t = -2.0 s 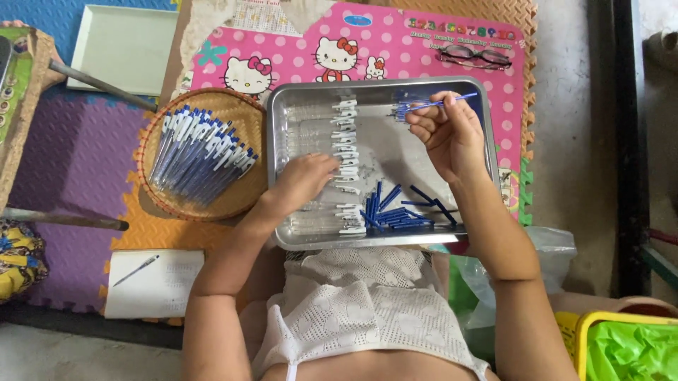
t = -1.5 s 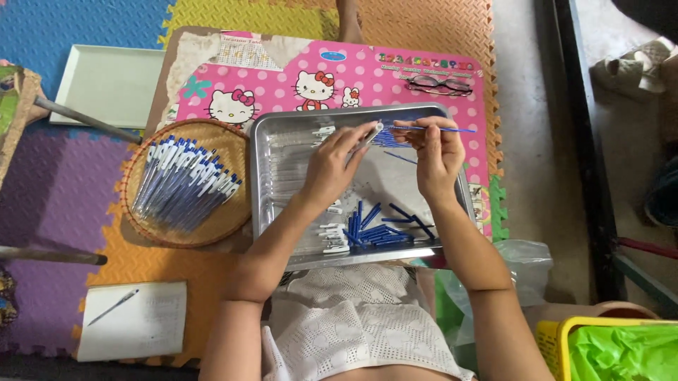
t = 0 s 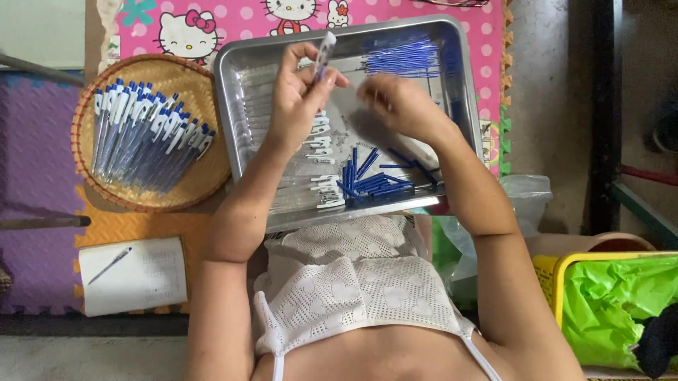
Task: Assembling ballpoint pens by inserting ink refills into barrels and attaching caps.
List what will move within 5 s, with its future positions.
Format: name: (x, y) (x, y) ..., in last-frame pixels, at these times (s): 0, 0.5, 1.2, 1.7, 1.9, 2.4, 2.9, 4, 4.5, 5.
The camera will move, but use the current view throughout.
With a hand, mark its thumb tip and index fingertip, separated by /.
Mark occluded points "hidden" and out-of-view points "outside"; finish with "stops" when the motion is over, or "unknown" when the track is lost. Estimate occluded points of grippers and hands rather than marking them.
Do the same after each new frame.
clear pen barrel with white clip: (322, 61) (316, 65) (323, 107) (356, 120) (358, 119) (364, 125) (372, 122) (369, 131) (363, 75) (363, 102)
blue pen plunger cap: hidden hidden (395, 92) (416, 86) (418, 85) (416, 88) (405, 91) (408, 92) (383, 42) (396, 63)
left hand: (334, 76)/(323, 55) (330, 79)/(334, 56) (355, 113)/(362, 101) (369, 125)/(378, 110) (370, 126)/(379, 111) (371, 129)/(382, 115) (374, 126)/(387, 121) (379, 149)/(395, 135) (368, 102)/(377, 86) (371, 103)/(385, 98)
right hand: (374, 99)/(366, 94) (381, 159)/(374, 153) (402, 95)/(399, 85) (432, 77)/(432, 69) (431, 76)/(432, 68) (423, 82)/(420, 70) (406, 90)/(395, 87) (406, 117)/(385, 73) (365, 71)/(370, 35) (405, 57)/(377, 57)

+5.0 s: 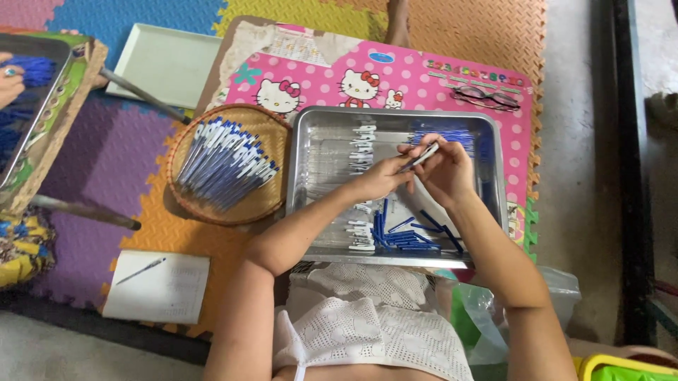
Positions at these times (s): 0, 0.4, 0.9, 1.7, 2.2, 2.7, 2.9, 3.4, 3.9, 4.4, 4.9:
clear pen barrel with white clip: (417, 160) (416, 146) (317, 157) (263, 182) (278, 186) stops
thin blue ink refill: hidden hidden (438, 166) (438, 166) (443, 165) (459, 208) (451, 237) (434, 246) (438, 235) (439, 246) (426, 238)
small metal spring: hidden hidden hidden hidden hidden hidden (395, 233) (389, 249) hidden hidden hidden
left hand: (411, 172)/(423, 169) (415, 168)/(423, 161) (322, 166)/(328, 149) (258, 196)/(255, 169) (388, 185)/(388, 187) (384, 208)/(392, 199) (389, 235)/(392, 227) (395, 253)/(393, 241) (372, 240)/(370, 229) (340, 244)/(342, 237) (355, 241)/(358, 233)
right hand: (445, 140)/(423, 136) (413, 145)/(419, 134) (491, 166)/(502, 120) (464, 235)/(463, 220) (456, 182)/(457, 179) (448, 216)/(452, 214) (470, 248)/(461, 247) (463, 264)/(451, 261) (460, 238)/(447, 234) (475, 250)/(463, 244) (462, 246)/(449, 242)

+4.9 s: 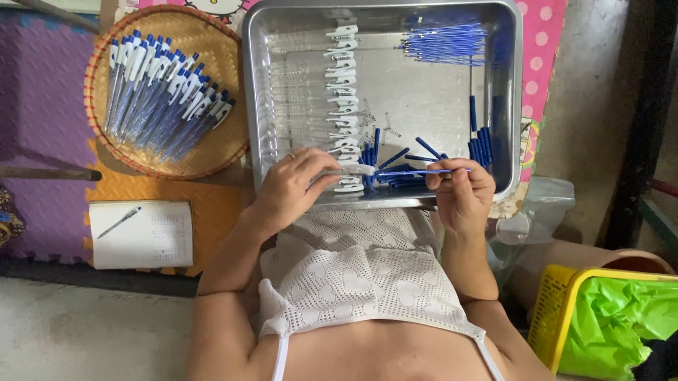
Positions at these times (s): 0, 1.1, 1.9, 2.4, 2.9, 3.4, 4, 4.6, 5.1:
clear pen barrel with white clip: (341, 171) (356, 185) (354, 172) (369, 159) (379, 173) (391, 173) (404, 188) (407, 177) (415, 168)
blue pen plunger cap: hidden (474, 168) (415, 144) (423, 177) (435, 184) (463, 175) (473, 168) (435, 159) (441, 143)
left hand: (336, 175)/(338, 167) (340, 192)/(355, 184) (346, 183)/(357, 170) (383, 178)/(383, 156) (398, 186)/(400, 175) (390, 181)/(405, 173) (402, 198)/(411, 186) (399, 197)/(411, 189) (401, 199)/(421, 188)
right hand: (464, 170)/(449, 165) (373, 196)/(368, 159) (430, 161)/(436, 150) (419, 179)/(420, 169) (415, 191)/(423, 181) (495, 177)/(476, 168) (484, 167)/(475, 163) (434, 150)/(425, 157) (455, 163)/(436, 125)

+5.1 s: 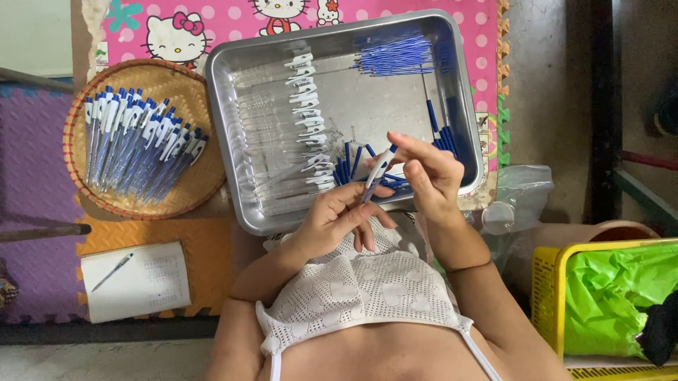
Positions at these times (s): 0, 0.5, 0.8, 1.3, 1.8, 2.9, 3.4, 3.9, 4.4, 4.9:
clear pen barrel with white clip: (377, 175) (377, 166) (386, 183) (393, 187) (246, 132) (194, 148) stops
blue pen plunger cap: (393, 148) (391, 144) (407, 172) (416, 172) hidden hidden hidden hidden hidden hidden
thin blue ink refill: hidden hidden hidden hidden hidden hidden hidden (455, 53) (483, 119) (492, 129)
left hand: (370, 205)/(387, 192) (365, 193)/(375, 172) (365, 192)/(374, 184) (373, 209)/(385, 207) (252, 153)/(247, 139) (179, 154)/(162, 136) (368, 151)/(373, 148) (379, 137)/(384, 128) (382, 144)/(385, 136) (371, 118)/(366, 115)
right hand: (408, 164)/(387, 132) (362, 184)/(379, 125) (417, 181)/(372, 183) (385, 190)/(390, 176) (422, 161)/(420, 121) (392, 157)/(385, 137) (434, 62)/(432, 55) (452, 62)/(450, 52) (524, 115)/(521, 117) (533, 115)/(522, 111)

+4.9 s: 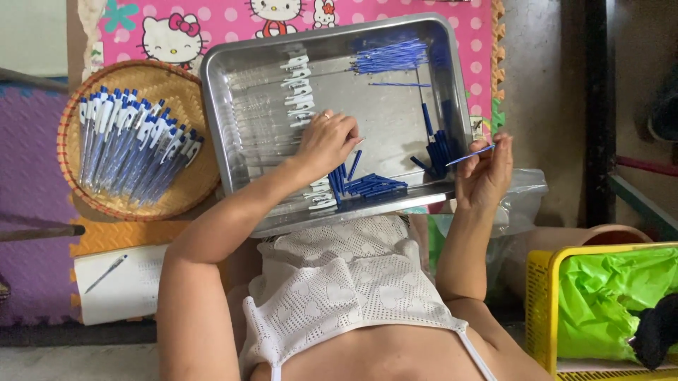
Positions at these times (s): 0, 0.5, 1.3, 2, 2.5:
thin blue ink refill: (472, 155) (475, 182) (432, 208) (406, 186) (435, 180)
small metal spring: (358, 142) (356, 200) (361, 211) hidden hidden
left hand: (356, 140)/(350, 138) (346, 197)/(349, 187) (353, 214)/(352, 207) (328, 202)/(324, 181) (285, 197)/(291, 187)
right hand: (512, 143)/(501, 138) (516, 174)/(497, 168) (473, 211)/(452, 204) (425, 183)/(416, 178) (455, 180)/(442, 174)

